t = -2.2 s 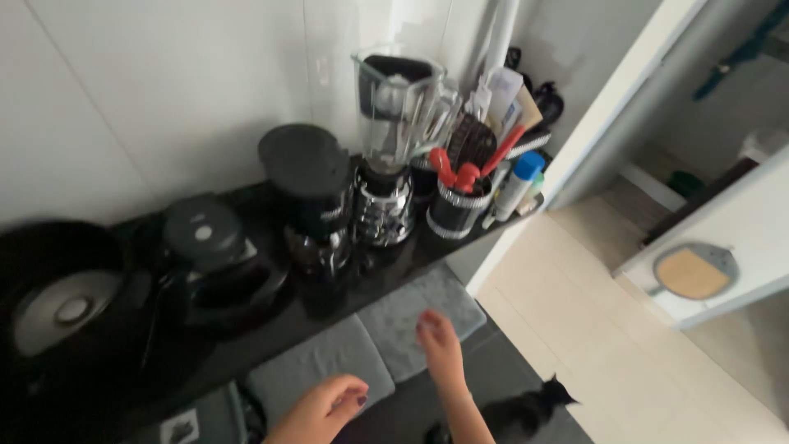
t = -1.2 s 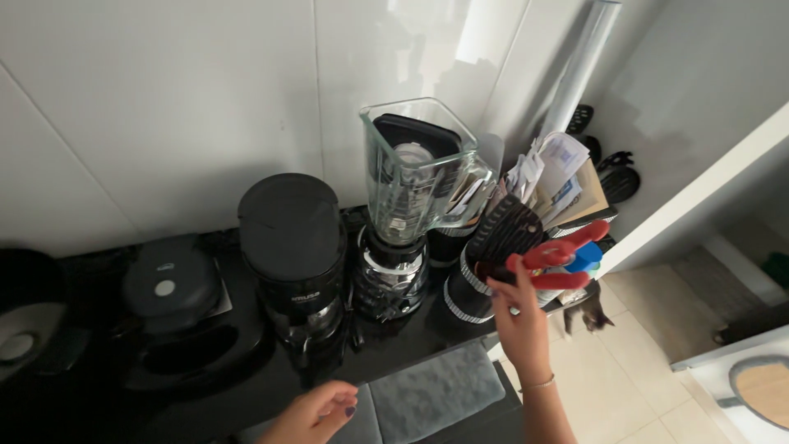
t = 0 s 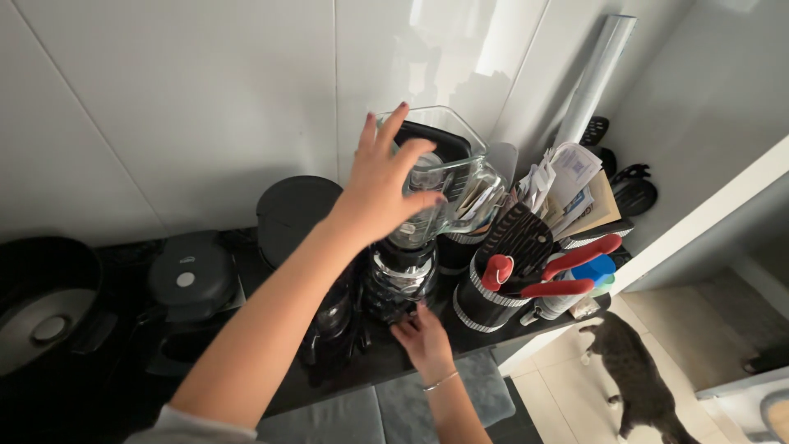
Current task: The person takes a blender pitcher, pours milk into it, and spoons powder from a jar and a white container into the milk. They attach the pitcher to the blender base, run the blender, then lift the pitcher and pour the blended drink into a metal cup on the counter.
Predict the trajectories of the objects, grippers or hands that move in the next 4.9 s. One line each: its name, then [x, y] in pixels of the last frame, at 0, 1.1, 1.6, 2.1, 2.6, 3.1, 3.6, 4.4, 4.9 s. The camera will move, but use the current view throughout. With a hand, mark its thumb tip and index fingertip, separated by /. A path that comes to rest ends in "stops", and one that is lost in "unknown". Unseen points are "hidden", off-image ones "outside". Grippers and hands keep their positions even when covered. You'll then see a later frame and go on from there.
chrome blender with glass pitcher: [409, 234] [412, 210] [404, 174] [419, 166] [380, 266] outside outside hidden hidden
black blender lid: [434, 148] [438, 110] [428, 101] [455, 76] [418, 141] outside hidden hidden hidden
left hand: [435, 194]/[423, 144] [437, 158]/[399, 151] [434, 83]/[419, 79] unknown
right hand: [422, 306]/[414, 304] [423, 295]/[422, 291] [423, 266]/[418, 260] [419, 280]/[418, 281] [404, 349]/[401, 345] outside outside outside outside

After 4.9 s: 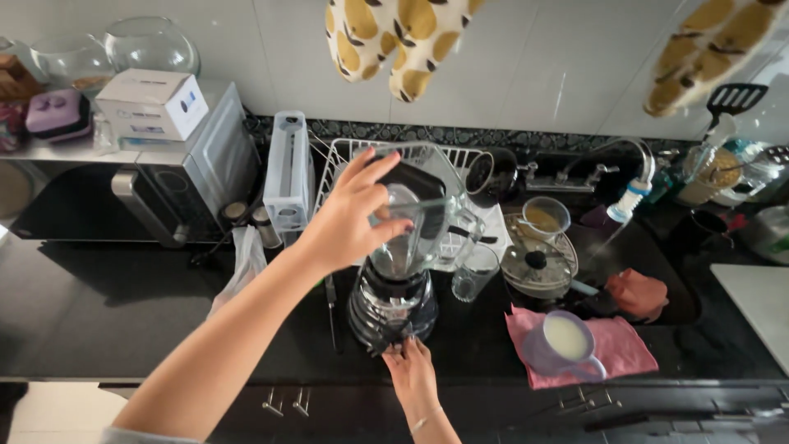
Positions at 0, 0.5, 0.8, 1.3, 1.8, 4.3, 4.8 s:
black power cord with plug: hidden [385, 344] [387, 309] [391, 290] [355, 234] [417, 135] [409, 134]
left hand: [407, 227]/[378, 222] [395, 240]/[378, 200] [360, 290]/[352, 286] [385, 297]/[365, 284] [379, 283]/[372, 274] unknown
right hand: [412, 336]/[405, 334] [404, 325]/[413, 334] [418, 306]/[427, 308] [441, 269]/[440, 261] [450, 143]/[447, 135] [450, 43]/[449, 35] [449, 46]/[446, 42]

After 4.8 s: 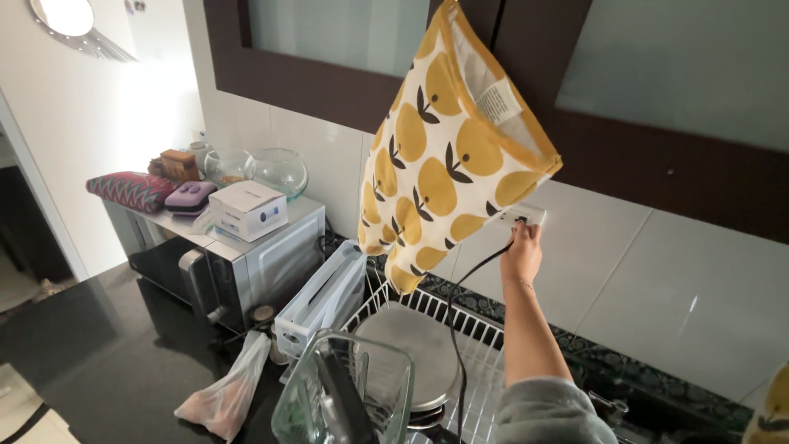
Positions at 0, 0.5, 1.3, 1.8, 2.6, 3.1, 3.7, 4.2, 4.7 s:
black blender lid: [343, 397] [343, 397] [364, 385] outside outside outside stops
purple plastic mug: outside outside outside outside outside outside outside [429, 397] [416, 389]
right hand: [516, 230]/[514, 226] [501, 310]/[504, 287] outside outside outside outside outside [448, 415]/outside [420, 416]/outside

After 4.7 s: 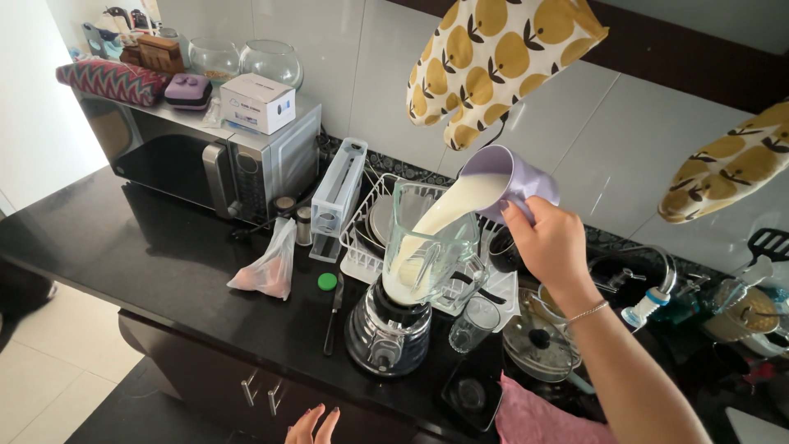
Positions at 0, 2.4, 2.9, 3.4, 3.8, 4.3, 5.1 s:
purple plastic mug: [509, 187] [477, 189] [523, 193] [600, 282] [592, 394] [557, 400] [548, 400]
right hand: [507, 208]/[529, 226] [475, 192]/[500, 183] [507, 140]/[527, 152] [680, 284]/[678, 296] [642, 421]/[633, 426] [600, 417]/[591, 418] [693, 443]/outside

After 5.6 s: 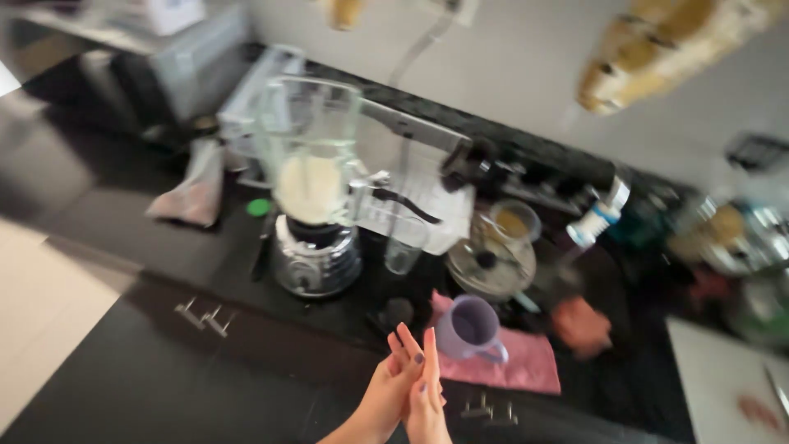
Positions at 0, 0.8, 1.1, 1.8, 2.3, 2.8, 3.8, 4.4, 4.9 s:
brown cabinet door with sticker inside: hidden [393, 386] [400, 397] [335, 428] [320, 416] [325, 409] stops
brown cabinet door with white inside: [545, 442] [545, 442] [545, 442] [545, 442] [545, 442] [545, 442] outside outside outside
glass jar with black lid: hidden hidden hidden [400, 373] [392, 343] outside outside outside outside
left hand: [422, 356]/[432, 364] [472, 415]/[455, 388] [470, 415]/[460, 423] outside outside outside outside outside outside
right hand: [427, 381]/[428, 332] outside outside outside/[425, 421] [384, 342]/[404, 320] outside/[379, 431] [477, 420]/[484, 412] outside outside

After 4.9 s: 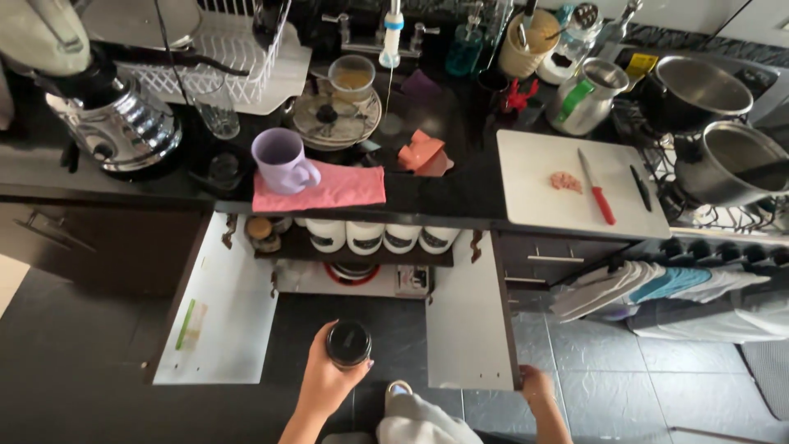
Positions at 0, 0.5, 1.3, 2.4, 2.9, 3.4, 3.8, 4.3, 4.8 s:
brown cabinet door with white inside: [471, 314] [467, 297] [467, 297] [467, 297] [467, 297] [467, 297] [462, 301] [429, 258] [431, 262]
glass jar with black lid: [349, 344] [357, 310] [348, 300] [335, 300] [327, 307] [244, 431] outside outside outside
white container with black label: [436, 239] [436, 239] [433, 235] [426, 258] hidden hidden hidden hidden hidden
left hand: [369, 361]/[340, 325] [371, 329]/[346, 299] [363, 312]/[341, 287] [349, 315]/[326, 290] [343, 334]/[324, 295] outside/[268, 374] outside/[174, 442] outside outside
right hand: [522, 376]/[514, 367] [427, 305]/[435, 292] [434, 221]/[455, 214] [427, 264]/[443, 255] unknown

